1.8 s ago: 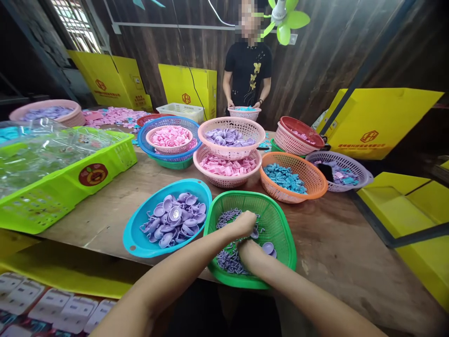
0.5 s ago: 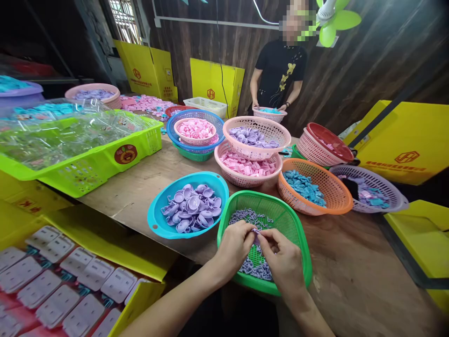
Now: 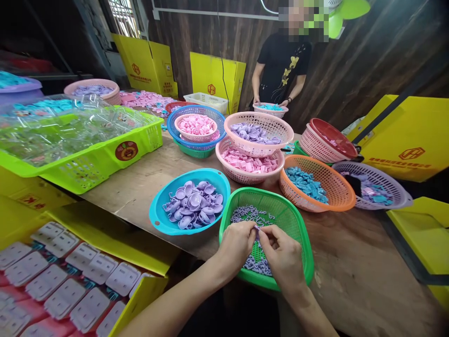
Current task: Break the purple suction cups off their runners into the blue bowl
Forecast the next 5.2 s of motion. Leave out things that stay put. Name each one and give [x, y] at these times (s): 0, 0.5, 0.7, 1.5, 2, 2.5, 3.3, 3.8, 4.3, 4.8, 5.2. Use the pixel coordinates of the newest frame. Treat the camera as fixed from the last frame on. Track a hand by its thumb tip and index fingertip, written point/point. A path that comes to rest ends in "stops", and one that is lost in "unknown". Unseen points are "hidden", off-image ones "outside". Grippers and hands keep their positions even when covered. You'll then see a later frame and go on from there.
purple suction cup: hidden hidden hidden hidden [281, 252] [287, 246] [268, 250] [261, 247] [260, 243] [256, 242] hidden
small purple plastic hook: hidden hidden hidden hidden [284, 233] [303, 242] [269, 238] [261, 238] hidden hidden hidden
left hand: [253, 230]/[257, 236] [254, 230]/[256, 236] [252, 233]/[254, 231] [220, 203]/[222, 187] [269, 237]/[273, 233] [282, 245]/[287, 243] [270, 246]/[268, 251] [259, 239]/[262, 248] [258, 243]/[262, 250] [255, 245]/[256, 249] [207, 194]/[203, 179]
right hand: [262, 233]/[260, 237] [262, 233]/[260, 239] [260, 233]/[260, 241] [268, 246]/[264, 246] [291, 234]/[283, 234] [308, 243]/[301, 240] [274, 245]/[268, 242] [268, 244]/[264, 247] [264, 245]/[262, 252] [260, 243]/[257, 252] [272, 259]/[266, 253]

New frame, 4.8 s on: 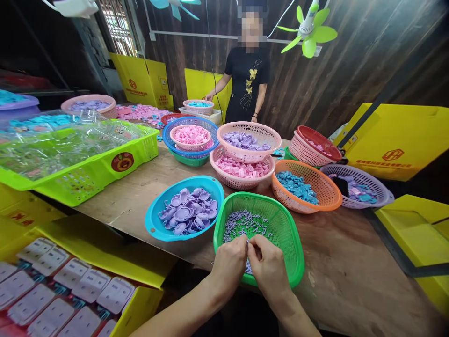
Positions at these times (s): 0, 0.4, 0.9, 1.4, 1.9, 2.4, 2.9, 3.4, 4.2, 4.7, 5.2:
purple suction cup: hidden hidden [278, 257] [278, 257] [260, 230] [258, 236] [264, 246] [264, 249] [259, 243] [254, 239] [243, 237]
small purple plastic hook: hidden hidden hidden hidden [276, 232] [274, 234] [267, 228] [272, 235] [261, 235] hidden hidden
left hand: [247, 245]/[248, 249] [201, 199]/[197, 185] [263, 246]/[262, 246] [273, 252]/[277, 250] [258, 234]/[264, 230] [260, 237]/[266, 236] [263, 239]/[271, 229] [263, 244]/[270, 242] [257, 238]/[262, 243] [253, 239]/[255, 244] [239, 237]/[242, 239]
right hand: [250, 242]/[249, 251] [266, 259]/[260, 254] [278, 238]/[275, 239] [286, 228]/[284, 232] [280, 228]/[278, 229] [278, 228]/[276, 230] [273, 232]/[269, 230] [278, 233]/[275, 232] [265, 238]/[264, 241] [259, 239]/[257, 245] [248, 237]/[245, 244]

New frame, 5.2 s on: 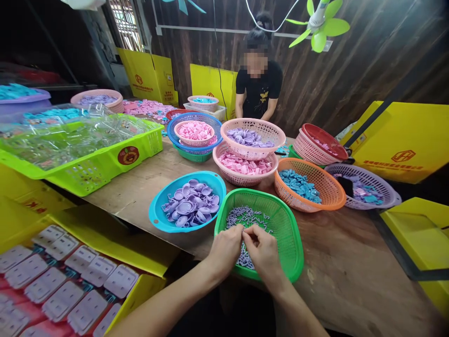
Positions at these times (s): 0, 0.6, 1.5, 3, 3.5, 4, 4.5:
purple suction cup: [271, 265] [271, 265] [263, 238] [250, 234] [249, 232] [245, 231] hidden
left hand: [239, 231]/[241, 233] [248, 230]/[250, 228] [266, 237]/[264, 233] [250, 231]/[256, 236] [248, 230]/[251, 232] [244, 229]/[246, 227] [227, 209]/[229, 193]
right hand: [248, 232]/[244, 238] [263, 247]/[261, 250] [281, 229]/[280, 236] [255, 231]/[251, 232] [253, 232]/[250, 235] [247, 227]/[245, 232] [268, 254]/[264, 258]

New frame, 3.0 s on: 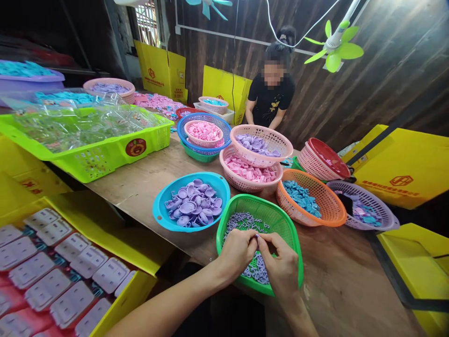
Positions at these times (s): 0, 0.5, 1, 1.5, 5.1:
left hand: [255, 238]/[260, 245] [253, 237]/[255, 240] [249, 236]/[250, 234] [233, 213]/[236, 198] [239, 250]/[238, 252]
right hand: [262, 240]/[258, 240] [260, 240]/[256, 242] [254, 234]/[250, 239] [268, 264]/[263, 267] [275, 142]/[275, 138]

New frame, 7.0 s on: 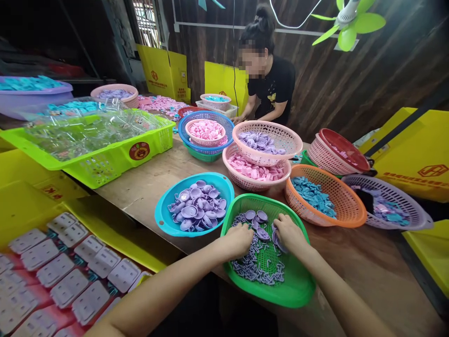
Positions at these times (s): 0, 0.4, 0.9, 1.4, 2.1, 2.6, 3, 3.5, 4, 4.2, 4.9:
small purple plastic piece: hidden hidden hidden hidden hidden hidden hidden [270, 221] [335, 228] hidden hidden
left hand: [248, 241]/[252, 238] [260, 221]/[263, 220] [259, 219]/[259, 217] [258, 217]/[259, 214] [256, 212]/[257, 208] [249, 218]/[250, 218] [254, 216]/[256, 214] [260, 222]/[261, 220] [260, 236]/[266, 227] [249, 239]/[250, 234] [247, 231]/[252, 235]
right hand: [275, 229]/[274, 229] [265, 232]/[262, 231] [268, 233]/[267, 232] [277, 219]/[276, 229] [282, 249]/[281, 243] [283, 235]/[280, 231] [273, 233]/[270, 229] [274, 218]/[271, 223] [334, 210]/[329, 215] [398, 188]/[375, 183] [274, 264]/[268, 259]

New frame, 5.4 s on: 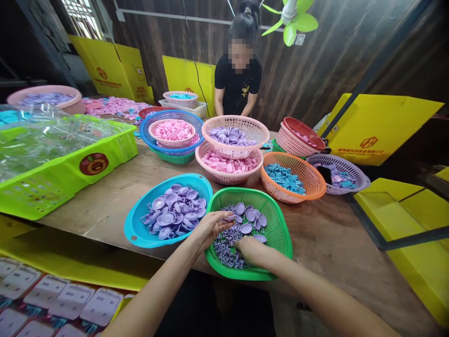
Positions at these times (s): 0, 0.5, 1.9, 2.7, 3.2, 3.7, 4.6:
purple suction cup: [229, 218] [227, 220] [232, 232] [238, 247] [286, 311] [265, 285] [210, 220]
left hand: [229, 215]/[233, 215] [231, 223]/[231, 209] [241, 233]/[242, 234] [248, 244]/[249, 246] [303, 321]/[286, 295] [279, 288]/[267, 271] [212, 215]/[216, 212]
right hand: [240, 249]/[237, 251] [249, 242]/[245, 237] [249, 230]/[243, 230] [260, 251]/[259, 253] [305, 331]/[297, 326] [298, 289]/[294, 281] [244, 248]/[241, 247]

